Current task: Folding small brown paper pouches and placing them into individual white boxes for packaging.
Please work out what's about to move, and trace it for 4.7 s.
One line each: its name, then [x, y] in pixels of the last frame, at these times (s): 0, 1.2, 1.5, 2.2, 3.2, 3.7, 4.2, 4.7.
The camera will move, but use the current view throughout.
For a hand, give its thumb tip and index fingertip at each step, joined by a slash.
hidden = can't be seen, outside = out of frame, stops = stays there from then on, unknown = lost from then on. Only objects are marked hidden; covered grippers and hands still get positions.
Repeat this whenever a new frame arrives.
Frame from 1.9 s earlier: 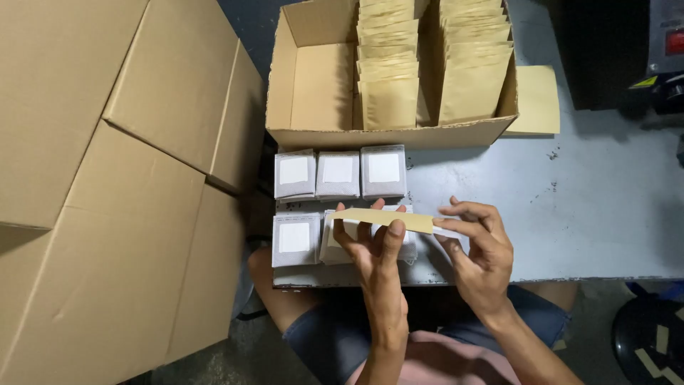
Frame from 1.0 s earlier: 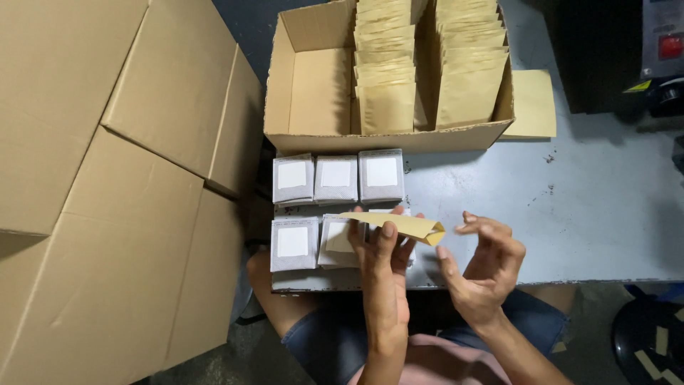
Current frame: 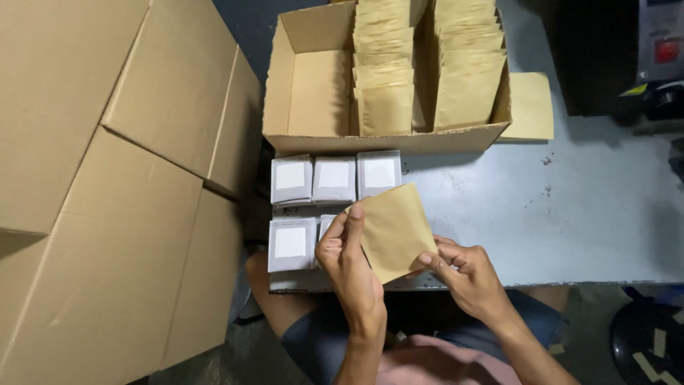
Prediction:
brown paper pouch: [394, 232] [538, 112] [494, 71] [463, 107] stops
brown paper pouch: [529, 106] [529, 106] [529, 106] [529, 106] [529, 106] [532, 102] [450, 256] [439, 274]
left hand: [355, 208]/[372, 226] [456, 187]/[446, 152] [469, 71]/[453, 29] [453, 90]/[459, 82] [397, 185]/[389, 173] [398, 239]/[396, 224] [406, 253]/[413, 259] [395, 263]/[400, 272]
right hand: [421, 255]/[407, 273] [584, 92]/[589, 86] [532, 56]/[553, 42] [500, 84]/[504, 75] [525, 133]/[520, 121] [529, 134]/[532, 122] [487, 248]/[487, 238] [477, 250]/[478, 280]

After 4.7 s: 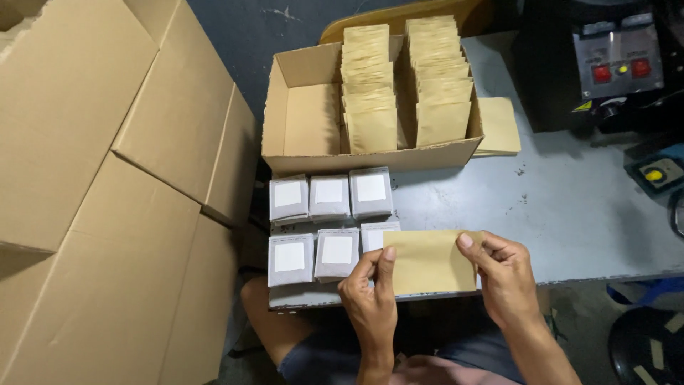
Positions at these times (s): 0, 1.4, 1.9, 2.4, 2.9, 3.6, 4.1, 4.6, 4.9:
brown paper pouch: [431, 261] [436, 233] [438, 242] [424, 213] [405, 223] [400, 238] [407, 239] [415, 227] [412, 235]
left hand: [390, 252]/[396, 264] [419, 248]/[413, 245] [428, 256]/[422, 259] [398, 242]/[369, 217] [378, 251]/[365, 251] [372, 257]/[367, 262] [378, 259]/[370, 266] [387, 261]/[380, 265] [389, 262]/[378, 267]
right hand: [462, 238]/[466, 266] [452, 238]/[445, 242] [448, 242]/[446, 243] [493, 217]/[470, 196] [450, 239]/[453, 213] [443, 256]/[443, 246] [447, 260]/[450, 242] [444, 247]/[452, 239] [448, 255]/[450, 253]

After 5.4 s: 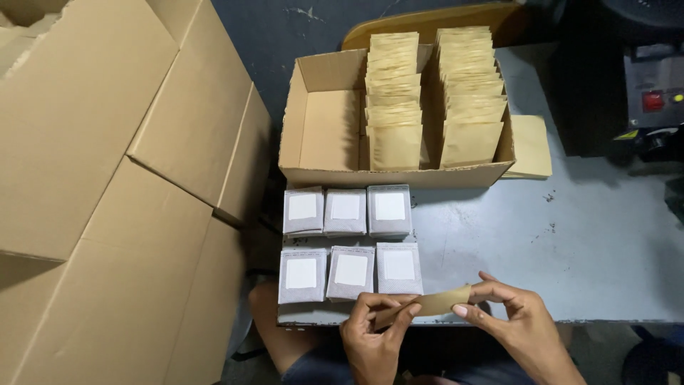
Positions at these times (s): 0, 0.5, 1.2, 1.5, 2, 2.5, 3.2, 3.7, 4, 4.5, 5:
brown paper pouch: [424, 305] [422, 320] [435, 330] [445, 331] [440, 297] [451, 289] [462, 272] [437, 262] [386, 264] [325, 251] [315, 253]
left hand: [417, 303]/[400, 309] [422, 320]/[417, 317] [437, 332]/[432, 329] [451, 333]/[446, 330] [423, 292]/[432, 285] [439, 285]/[444, 271] [423, 295]/[416, 279] [388, 286]/[354, 233] [393, 281]/[350, 225] [323, 260]/[291, 230] [307, 263]/[283, 234]
right hand: [456, 308]/[460, 304] [446, 329]/[443, 315] [486, 314]/[469, 287] [481, 327]/[466, 311] [471, 309]/[477, 297] [477, 296]/[462, 287] [508, 275]/[483, 266] [460, 312]/[457, 269] [402, 320]/[401, 292] [398, 304]/[392, 269] [409, 302]/[407, 284]

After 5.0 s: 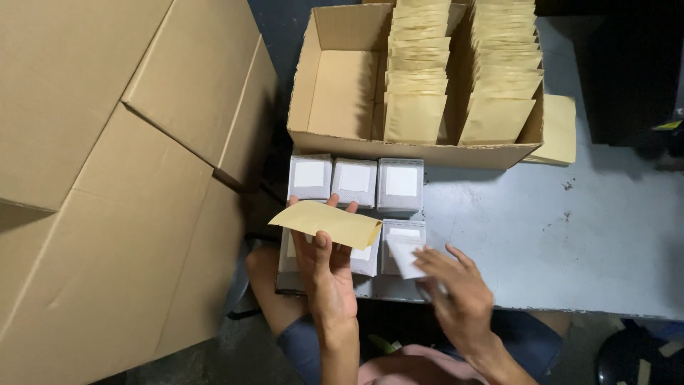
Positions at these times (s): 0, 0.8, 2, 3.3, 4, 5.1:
brown paper pouch: [327, 224] [361, 224] [391, 239] [442, 283] [439, 224] [418, 122]
white filter sachet: [409, 257] [467, 247] [453, 257] hidden hidden hidden
left hand: [319, 234]/[292, 201] [350, 230]/[329, 207] [405, 245]/[355, 219] [432, 250]/[428, 243] [412, 200]/[414, 197] [401, 109]/[400, 106]
right hand: [418, 280]/[420, 262] [468, 253]/[489, 252] [451, 261]/[477, 251] [458, 274]/[461, 270] [467, 264]/[461, 225] [459, 124]/[453, 113]

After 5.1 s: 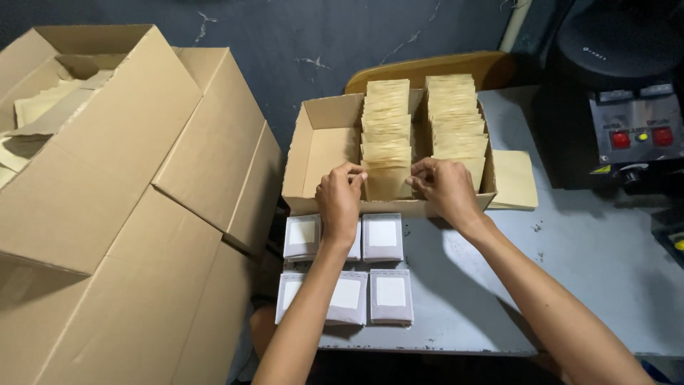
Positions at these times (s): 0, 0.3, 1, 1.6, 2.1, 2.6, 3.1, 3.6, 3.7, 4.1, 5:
brown paper pouch: [513, 179] [513, 179] [513, 179] [513, 179] [509, 179] [488, 285] [454, 332] [420, 345] [435, 321] [450, 338] [428, 303]
left hand: [364, 175]/[364, 173] [366, 175]/[364, 168] [354, 241]/[347, 229] [400, 283]/[400, 271] [424, 321]/[425, 306] [419, 326]/[415, 287] [421, 329]/[391, 363] [405, 317]/[392, 303] [402, 318]/[395, 305] [420, 322]/[419, 328] [398, 310]/[383, 287]
right hand: [415, 183]/[409, 175] [414, 181]/[411, 170] [524, 196]/[515, 182] [504, 208]/[498, 191] [519, 209]/[516, 202] [531, 287]/[531, 302] [489, 315]/[485, 325] [451, 368]/[457, 374] [458, 349]/[464, 360] [468, 319]/[464, 325] [476, 296]/[472, 273]

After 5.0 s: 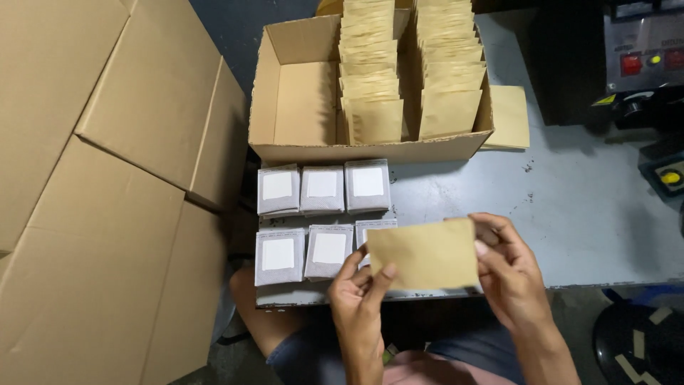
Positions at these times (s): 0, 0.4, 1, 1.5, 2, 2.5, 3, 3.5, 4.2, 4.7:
brown paper pouch: [422, 256] [405, 255] [392, 270] [395, 274] [418, 270] [429, 261] [412, 277] [427, 271] [438, 268] [440, 231]
left hand: [393, 267]/[374, 242] [373, 266]/[366, 265] [354, 262]/[353, 254] [358, 262]/[357, 256] [398, 276]/[387, 266] [401, 274]/[394, 267] [385, 270]/[380, 259] [385, 267]/[383, 266] [395, 279]/[383, 252] [349, 246]/[342, 212]
right hand: [477, 246]/[472, 221] [440, 261]/[452, 234] [435, 270]/[454, 261] [431, 282]/[443, 265] [442, 260]/[451, 265] [454, 262]/[452, 265] [459, 273]/[439, 261] [467, 264]/[438, 267] [487, 256]/[453, 260] [482, 248]/[460, 235]

